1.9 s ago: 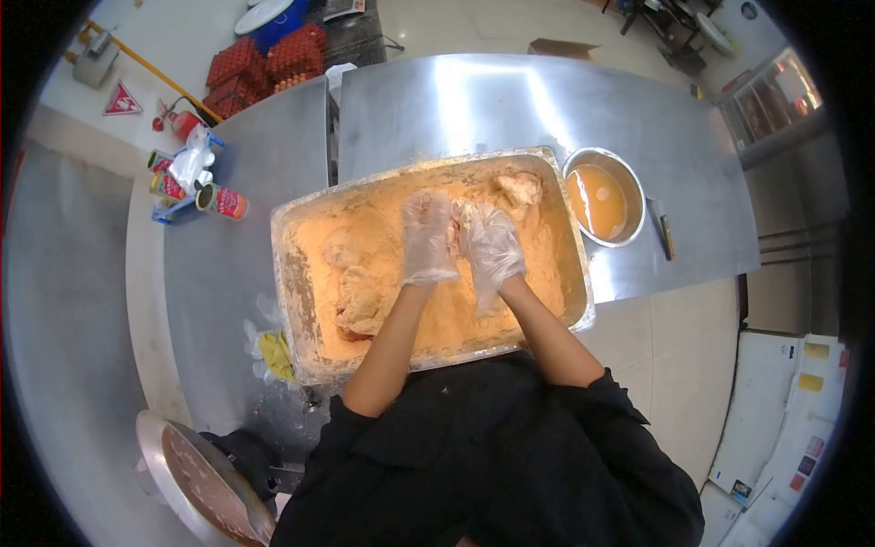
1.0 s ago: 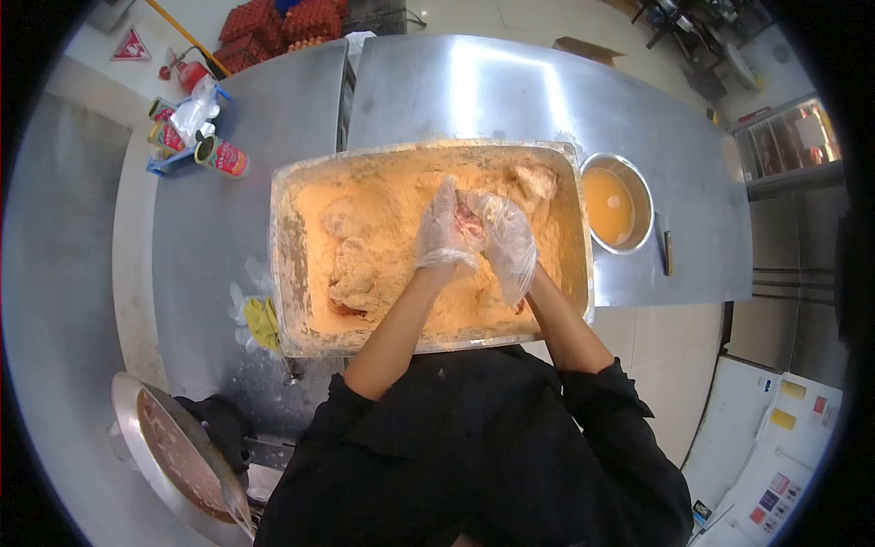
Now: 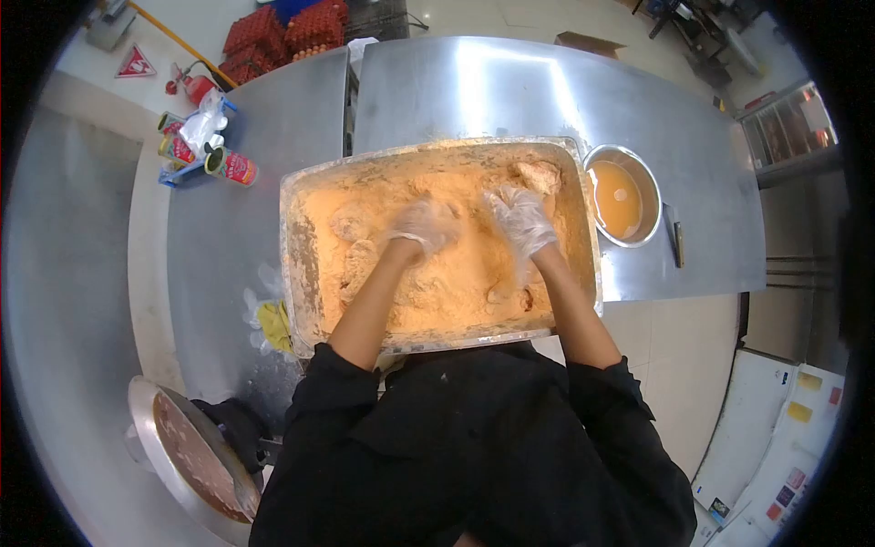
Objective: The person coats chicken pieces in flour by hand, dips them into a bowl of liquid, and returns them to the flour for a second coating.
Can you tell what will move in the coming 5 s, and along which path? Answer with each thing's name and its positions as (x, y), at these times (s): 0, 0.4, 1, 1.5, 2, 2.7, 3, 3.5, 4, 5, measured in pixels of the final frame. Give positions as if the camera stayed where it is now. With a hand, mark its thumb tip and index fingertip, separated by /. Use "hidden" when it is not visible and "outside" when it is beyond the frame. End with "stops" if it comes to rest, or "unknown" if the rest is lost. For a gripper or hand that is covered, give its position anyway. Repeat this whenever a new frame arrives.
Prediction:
floured chicken piece: (437, 219) (445, 211) (425, 216) (533, 202) (524, 222) hidden hidden hidden hidden hidden
floured chicken piece: (353, 223) (353, 223) (339, 223) (359, 217) (434, 215) (554, 223) stops
floured chicken drumstick: (510, 294) (510, 294) (510, 294) (510, 294) (510, 294) (505, 287) (486, 243) (467, 226) (489, 254) (548, 262)
floured chicken thigh: (364, 264) (364, 264) (364, 264) (364, 264) (375, 284) (383, 297) (390, 294) (400, 290) (409, 286) (392, 270)
left hand: (455, 231)/(443, 213) (461, 207)/(458, 204) (363, 224)/(340, 205) (361, 217)/(349, 200) (418, 221)/(410, 192) (421, 290)/(406, 256) (446, 244)/(429, 216) (449, 220)/(434, 205) (394, 220)/(387, 206) (381, 231)/(361, 228)
right hand: (490, 196)/(497, 193) (467, 223)/(472, 210) (417, 219)/(426, 217) (540, 200)/(547, 187) (436, 229)/(441, 203) (510, 284)/(507, 273) (483, 251)/(482, 233) (469, 231)/(468, 211) (490, 263)/(505, 242) (413, 273)/(408, 243)

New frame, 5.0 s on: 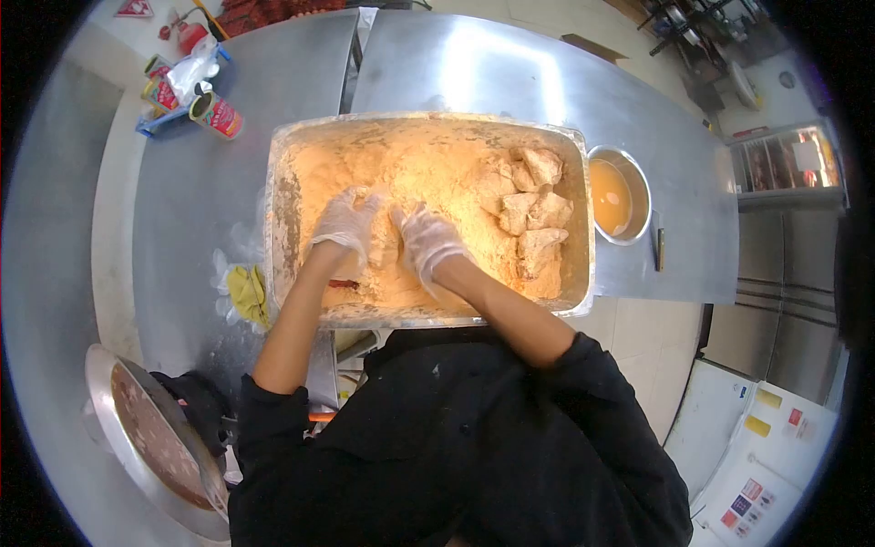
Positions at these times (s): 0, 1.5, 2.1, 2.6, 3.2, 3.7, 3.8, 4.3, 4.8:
floured chicken thigh: (384, 239) (456, 187) (460, 194) (458, 187) (461, 172) (458, 172) (480, 184) (546, 213) (546, 213)
left hand: (380, 195)/(354, 192) (463, 177)/(459, 164) (460, 179)/(464, 169) (472, 185)/(459, 160) (460, 166)/(444, 147) (467, 177)/(466, 154) (488, 189)/(489, 164) (430, 144)/(386, 124) (347, 211)/(332, 189)
right hand: (406, 244)/(403, 213) (471, 200)/(477, 192) (474, 213)/(469, 187) (459, 198)/(465, 180) (463, 180)/(477, 168) (465, 179)/(477, 178) (487, 188)/(494, 187) (488, 217)/(473, 191) (371, 251)/(371, 248)

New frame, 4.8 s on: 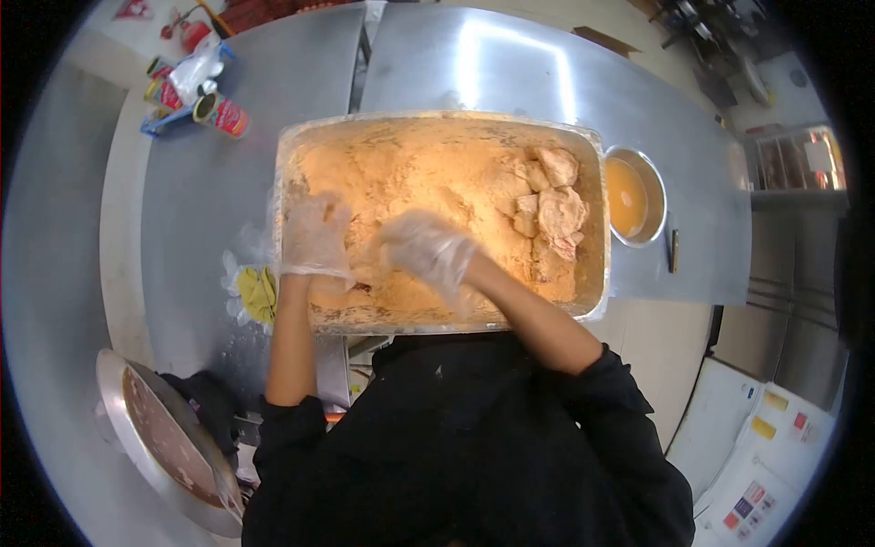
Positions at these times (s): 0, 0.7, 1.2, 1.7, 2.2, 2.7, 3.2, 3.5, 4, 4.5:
broad floured chicken piece: (383, 253) (427, 220) (430, 207) (427, 200) (553, 218) (563, 220) stops
floured chicken piece: hidden hidden hidden hidden hidden (361, 238) (417, 215) (489, 219) (477, 209) (459, 198)
left hand: (358, 215)/(343, 191) (380, 229)/(385, 215) (423, 216)/(419, 189) (413, 218)/(407, 190) (420, 229)/(397, 209) (392, 260)/(371, 214) (411, 242)/(398, 200) (422, 216)/(413, 191) (453, 173)/(457, 170) (445, 176)/(444, 171)
right hand: (384, 258)/(383, 253) (436, 213)/(437, 212) (440, 224)/(441, 214) (429, 232)/(434, 232) (569, 210)/(569, 194) (481, 225)/(477, 207) (436, 222)/(431, 194) (502, 223)/(487, 206) (496, 227)/(503, 198) (454, 215)/(457, 200)

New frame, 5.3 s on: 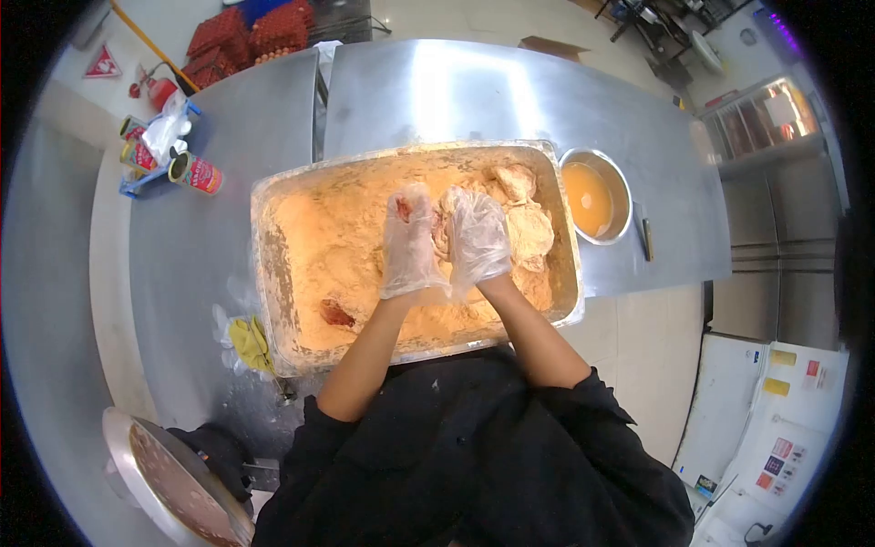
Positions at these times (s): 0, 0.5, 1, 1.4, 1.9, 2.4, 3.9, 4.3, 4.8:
floured chicken piece: (437, 226) (445, 238) (523, 181) stops
floured chicken piece: hidden hidden (384, 274) (414, 260) (431, 226) (425, 218) (405, 206) (392, 236) (496, 249)
large reddish chicken piece: (340, 309) (340, 309) (340, 309) (340, 309) (340, 309) (340, 309) (340, 309) (340, 309) (345, 327)
left hand: (422, 189)/(422, 191) (438, 194)/(438, 209) (403, 263)/(388, 235) (422, 261)/(414, 242) (407, 202)/(428, 226) (394, 207)/(418, 226) (361, 193)/(354, 209) (336, 225)/(332, 225) (358, 335)/(343, 322)
right hand: (446, 231)/(450, 197) (457, 213)/(451, 208) (518, 207)/(520, 200) (423, 267)/(419, 259) (440, 229)/(454, 217) (435, 233)/(436, 226) (429, 206)/(438, 217) (398, 236)/(408, 226) (518, 256)/(514, 232)

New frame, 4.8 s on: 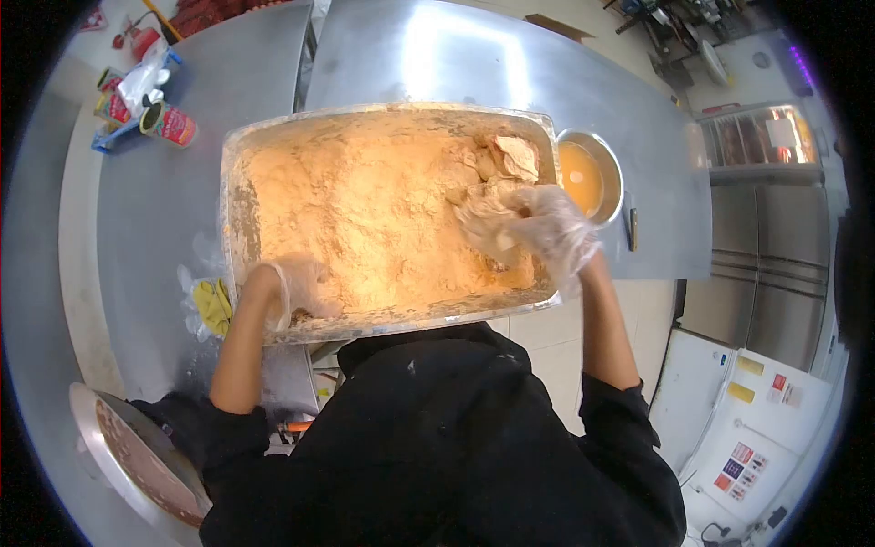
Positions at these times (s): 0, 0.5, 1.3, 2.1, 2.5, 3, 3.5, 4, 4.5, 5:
floured chicken piece: (488, 222) (497, 233) (510, 250) stops
large reddish chicken piece: (314, 294) (354, 230) (382, 230) (359, 199) (355, 206) (360, 194) (358, 212) (372, 231) (360, 238) (374, 236)
left hand: (329, 304)/(313, 288) (361, 217)/(348, 213) (372, 189)/(394, 196) (341, 163)/(355, 187) (338, 161)/(359, 182) (340, 146)/(361, 182) (354, 148)/(370, 186) (368, 174)/(391, 178) (278, 162)/(283, 173) (374, 198)/(375, 213)
right hand: (509, 231)/(506, 205) (451, 221)/(448, 205) (385, 196)/(384, 204) (377, 177)/(370, 184) (364, 205)/(353, 192) (370, 216)/(358, 191) (358, 215)/(360, 200) (386, 201)/(373, 195) (371, 218)/(367, 213) (354, 217)/(368, 224)

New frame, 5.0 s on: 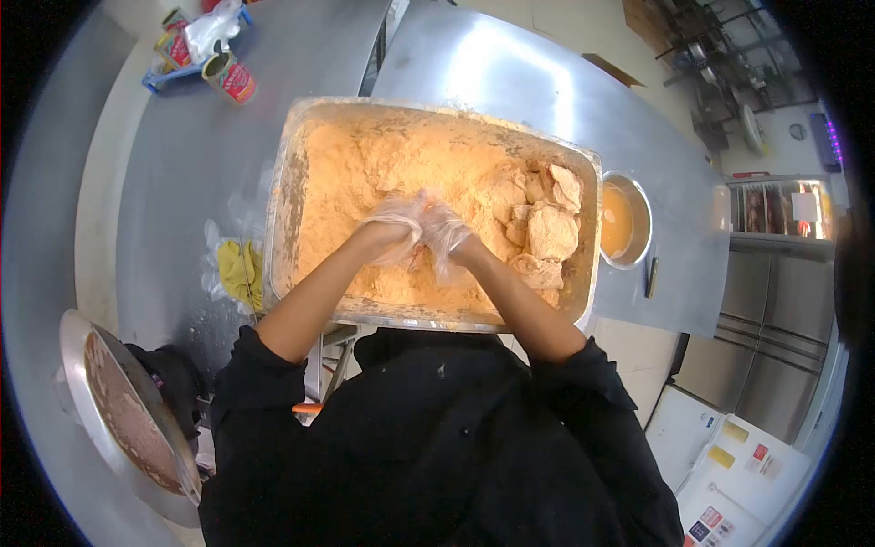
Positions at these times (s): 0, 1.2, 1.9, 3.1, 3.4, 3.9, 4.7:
floured chicken piece: (563, 187) (563, 187) (563, 187) (609, 174) (665, 199) (611, 215) (627, 219)
large reddish chicken piece: (421, 232) (406, 203) (536, 219) (551, 233) stops
left hand: (431, 196)/(424, 211) (399, 198)/(397, 179) (365, 197)/(346, 191) (361, 221)/(339, 205) (345, 238)/(318, 224) (340, 232)/(328, 221) (343, 232)/(318, 222)
right hand: (405, 210)/(414, 221) (431, 222)/(439, 217) (562, 196)/(562, 190) (643, 171)/(640, 173) (678, 192)/(676, 194) (621, 224)/(619, 222) (646, 218)/(640, 215)

